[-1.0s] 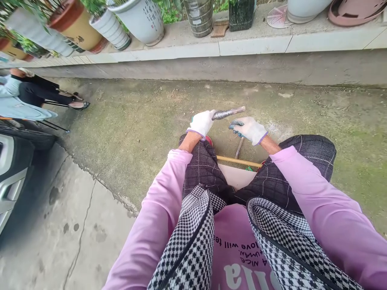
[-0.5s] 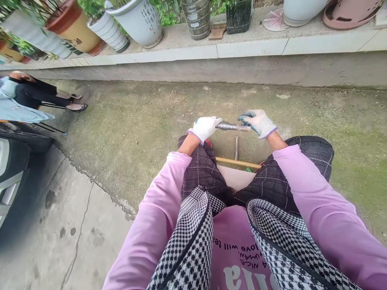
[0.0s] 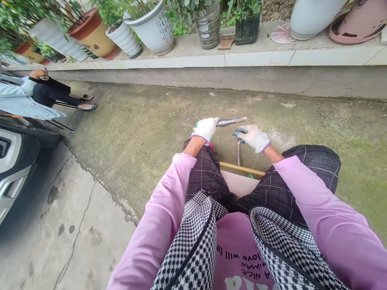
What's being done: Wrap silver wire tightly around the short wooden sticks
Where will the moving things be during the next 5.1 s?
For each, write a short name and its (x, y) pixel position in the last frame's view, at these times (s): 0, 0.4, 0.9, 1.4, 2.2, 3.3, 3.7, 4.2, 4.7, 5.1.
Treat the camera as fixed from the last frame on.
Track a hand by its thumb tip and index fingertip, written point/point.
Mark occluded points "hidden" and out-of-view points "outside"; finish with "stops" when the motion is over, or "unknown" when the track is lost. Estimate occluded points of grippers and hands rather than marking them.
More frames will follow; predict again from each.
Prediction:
wooden stick wrapped with thick silver wire coil: (226, 122) (233, 136) (226, 124) (233, 136) (229, 127) (229, 136) (233, 130) (232, 138) (237, 134) (231, 125)
thin short wooden stick: (239, 153) (243, 154) (241, 152) (239, 155) (238, 158) stops
left hand: (213, 125)/(216, 124) (220, 133)/(224, 133) (214, 126)/(216, 126) (220, 132)/(223, 133) (216, 128)/(218, 128) (217, 133)/(219, 135) (221, 130)/(226, 128) (218, 136)/(221, 138) (222, 132)/(227, 132) (217, 126)/(220, 127)
right hand: (235, 134)/(232, 137) (246, 129)/(242, 130) (233, 138)/(233, 141) (243, 133)/(241, 134) (235, 136)/(239, 134) (237, 135)/(240, 135) (237, 132)/(242, 132) (239, 134)/(240, 136) (234, 137)/(238, 136) (229, 141)/(235, 141)

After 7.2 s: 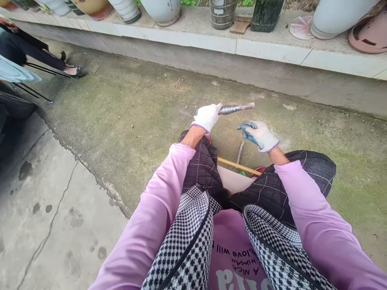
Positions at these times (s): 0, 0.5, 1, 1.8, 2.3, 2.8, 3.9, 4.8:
wooden stick wrapped with thick silver wire coil: (231, 109) (234, 110) (230, 107) (228, 107) (237, 125) (233, 128) (237, 130) (242, 125)
left hand: (217, 111)/(219, 109) (218, 113)/(223, 108) (215, 112)/(218, 109) (214, 111)/(216, 109) (223, 123)/(229, 121) (218, 124)/(220, 126) (226, 128)/(227, 129) (228, 126)/(231, 126)
right hand: (238, 127)/(239, 128) (245, 124)/(246, 127) (236, 127)/(241, 133) (236, 127)/(236, 131) (249, 121)/(249, 124) (241, 131)/(242, 134) (248, 127)/(249, 127) (249, 122)/(252, 122)

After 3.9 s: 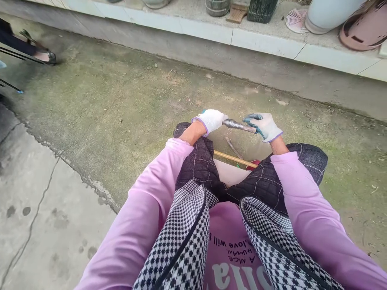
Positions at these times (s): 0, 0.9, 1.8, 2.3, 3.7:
wooden stick wrapped with thick silver wire coil: (233, 124) (238, 120) (236, 120) (231, 105) (234, 124)
thin short wooden stick: (234, 148) (238, 149) (242, 146) (238, 143) (234, 144)
left hand: (222, 122)/(223, 123) (225, 120)/(228, 120) (222, 117)/(226, 117) (215, 107)/(219, 106) (222, 121)/(224, 122)
right hand: (244, 121)/(246, 121) (245, 116)/(249, 117) (241, 117)/(246, 117) (231, 132)/(233, 132) (244, 120)/(248, 121)

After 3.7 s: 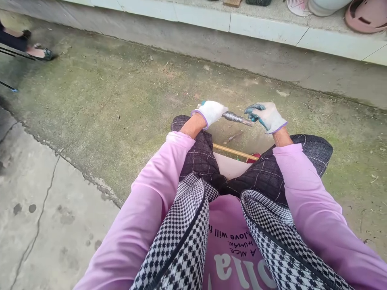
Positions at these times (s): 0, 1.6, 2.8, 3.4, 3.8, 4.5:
wooden stick wrapped with thick silver wire coil: (232, 117) (251, 103) (238, 131) (238, 112) stops
thin short wooden stick: (233, 137) (238, 132) (221, 138) (221, 138) stops
left hand: (220, 113)/(223, 115) (240, 117)/(234, 112) (228, 129)/(228, 125) (228, 117)/(228, 118) (228, 116)/(225, 118) (227, 116)/(225, 116)
right hand: (243, 112)/(247, 113) (247, 121)/(248, 122) (248, 138)/(253, 140) (244, 124)/(245, 127) stops

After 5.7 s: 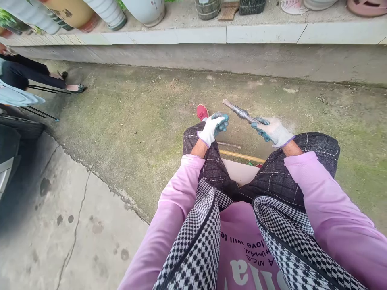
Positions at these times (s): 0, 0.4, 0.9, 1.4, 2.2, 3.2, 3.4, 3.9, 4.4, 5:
wooden stick wrapped with thick silver wire coil: (242, 115) (244, 115) (246, 116) (246, 128) (243, 142) (249, 108) (244, 112) (248, 123) (248, 111) (244, 128)
thin short wooden stick: (229, 145) (230, 144) (228, 146) (230, 146) hidden (232, 142) (233, 141) (236, 145) (240, 147) (237, 144)
left hand: (230, 116)/(223, 118) (234, 117)/(229, 118) (239, 129)/(234, 128) (238, 131)/(236, 130) (235, 128)/(232, 127) (239, 116)/(238, 100) (241, 120)/(244, 108) (245, 118)/(246, 120) (237, 134)/(235, 134) (238, 135)/(237, 134)

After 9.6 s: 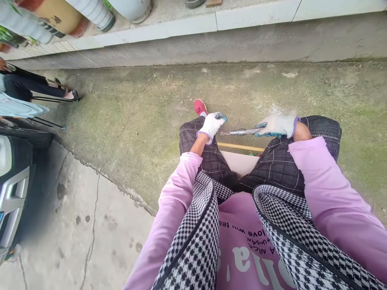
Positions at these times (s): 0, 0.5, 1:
wooden stick wrapped with thick silver wire coil: (242, 132) (239, 110) (242, 131)
left hand: (226, 120)/(225, 121) (232, 123)/(233, 123) (231, 122)/(229, 123)
right hand: (251, 137)/(254, 136) (246, 120)/(247, 121) (252, 135)/(255, 135)

